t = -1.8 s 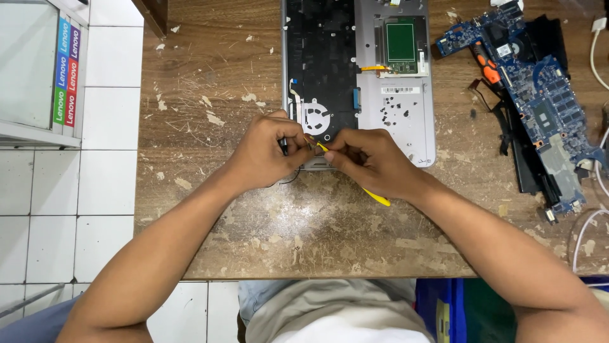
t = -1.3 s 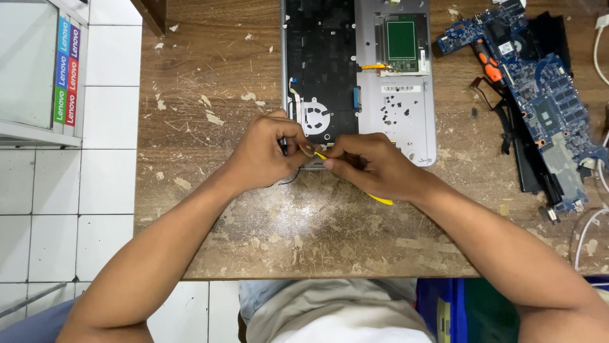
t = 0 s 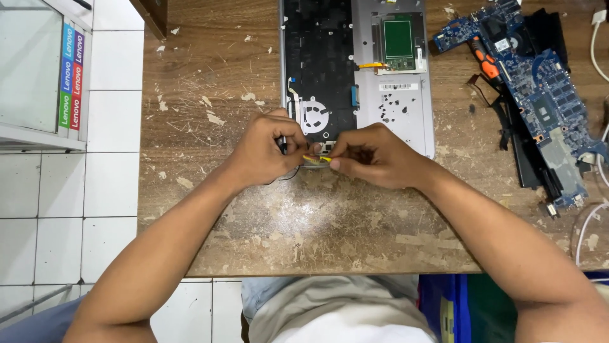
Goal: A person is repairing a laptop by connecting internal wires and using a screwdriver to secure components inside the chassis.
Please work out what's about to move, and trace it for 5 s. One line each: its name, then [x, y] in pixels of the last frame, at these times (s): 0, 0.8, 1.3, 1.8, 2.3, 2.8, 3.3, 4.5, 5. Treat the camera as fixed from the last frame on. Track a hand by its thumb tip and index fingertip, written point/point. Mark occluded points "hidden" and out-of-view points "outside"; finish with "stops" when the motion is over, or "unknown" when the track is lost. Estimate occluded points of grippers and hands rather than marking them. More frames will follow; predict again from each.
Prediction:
silver laptop chassis: [355, 67] [368, 63] [366, 61] [364, 62] [362, 63] [365, 54] [363, 58] [366, 58] [366, 54]
yellow ribbon cable: [327, 159] [359, 136] [359, 141] [360, 136] [360, 138] [361, 128] [358, 136] [361, 142] [360, 135]
left hand: [309, 151]/[304, 156] [332, 157]/[334, 154] [338, 161]/[338, 156] [333, 156]/[341, 153] [342, 154]/[340, 153] stops
right hand: [332, 166]/[331, 171] [363, 144]/[363, 145] [364, 147]/[366, 151] [366, 141]/[366, 143] [367, 144]/[366, 144] [367, 139]/[365, 144] [366, 142]/[367, 148] [367, 142]/[365, 150] [365, 142]/[361, 147]

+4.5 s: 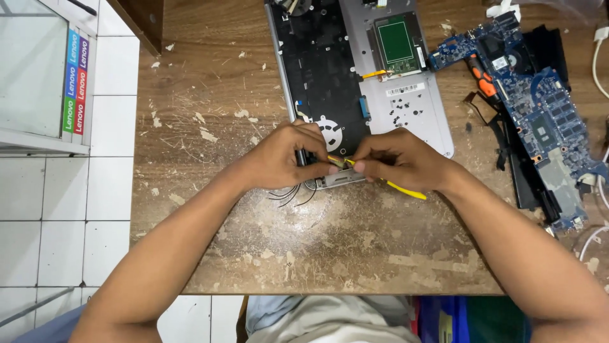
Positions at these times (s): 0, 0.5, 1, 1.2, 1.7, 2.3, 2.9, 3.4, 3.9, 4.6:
yellow ribbon cable: [351, 163] [350, 157] [349, 148] [350, 164] [351, 145] [348, 162] [347, 151] [349, 162] [346, 154] [346, 164]

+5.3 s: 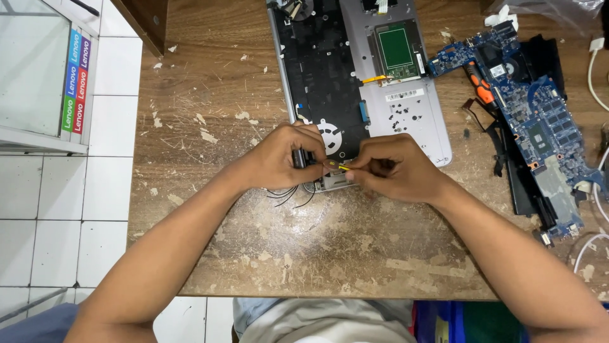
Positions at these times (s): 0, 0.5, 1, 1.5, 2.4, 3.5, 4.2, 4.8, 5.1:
yellow ribbon cable: [344, 169] [343, 167] [349, 153] [346, 174] [350, 160] [346, 155] [347, 151] [344, 161] [348, 154]
right hand: [350, 175]/[350, 177] [348, 177]/[351, 177] [350, 168]/[354, 166] [348, 178]/[354, 177] [351, 170]/[355, 171] [351, 165]/[354, 167] [354, 162]/[351, 167] stops

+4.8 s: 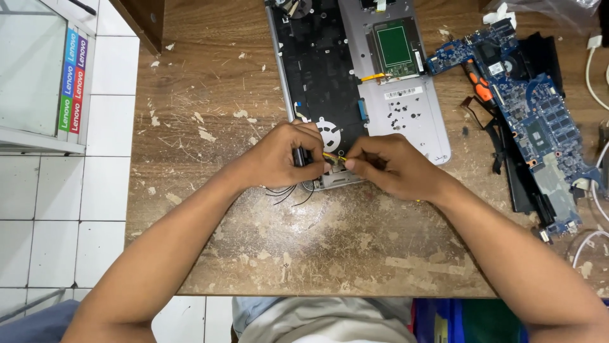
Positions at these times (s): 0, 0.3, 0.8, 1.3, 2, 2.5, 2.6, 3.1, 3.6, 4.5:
silver laptop chassis: [355, 82] [356, 82] [357, 82] [353, 76] [349, 70] stops
yellow ribbon cable: [343, 159] [347, 152] [348, 148] [343, 132] [339, 144] [342, 138] stops
left hand: [325, 170]/[319, 175] [324, 169]/[319, 175] [324, 167]/[319, 172] [325, 155]/[318, 160] stops
right hand: [352, 163]/[350, 169] [354, 159]/[353, 167] [354, 156]/[353, 165] [350, 138]/[345, 145] [346, 148]/[347, 155] stops

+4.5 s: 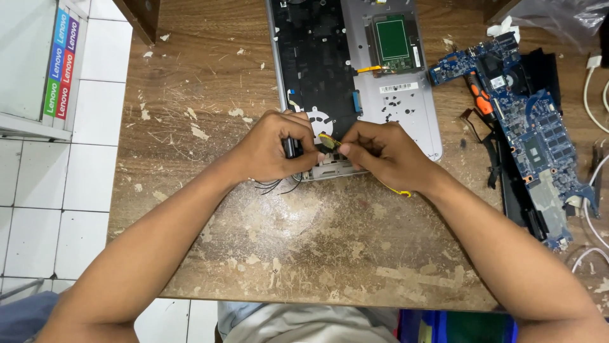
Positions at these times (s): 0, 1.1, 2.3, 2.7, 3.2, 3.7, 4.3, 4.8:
yellow ribbon cable: [338, 144] [334, 151] [345, 161] [341, 161] [339, 162] [341, 152] stops
left hand: [319, 158]/[312, 164] [319, 159]/[311, 164] [330, 170]/[323, 178] [327, 169]/[320, 178] [326, 171]/[316, 179] [325, 170]/[318, 177] stops
right hand: [344, 151]/[342, 158] [342, 154]/[341, 164] [353, 163]/[354, 175] [351, 163]/[351, 173] [348, 163]/[349, 172] [348, 156]/[349, 167] [349, 154]/[349, 163] [350, 153]/[350, 161]

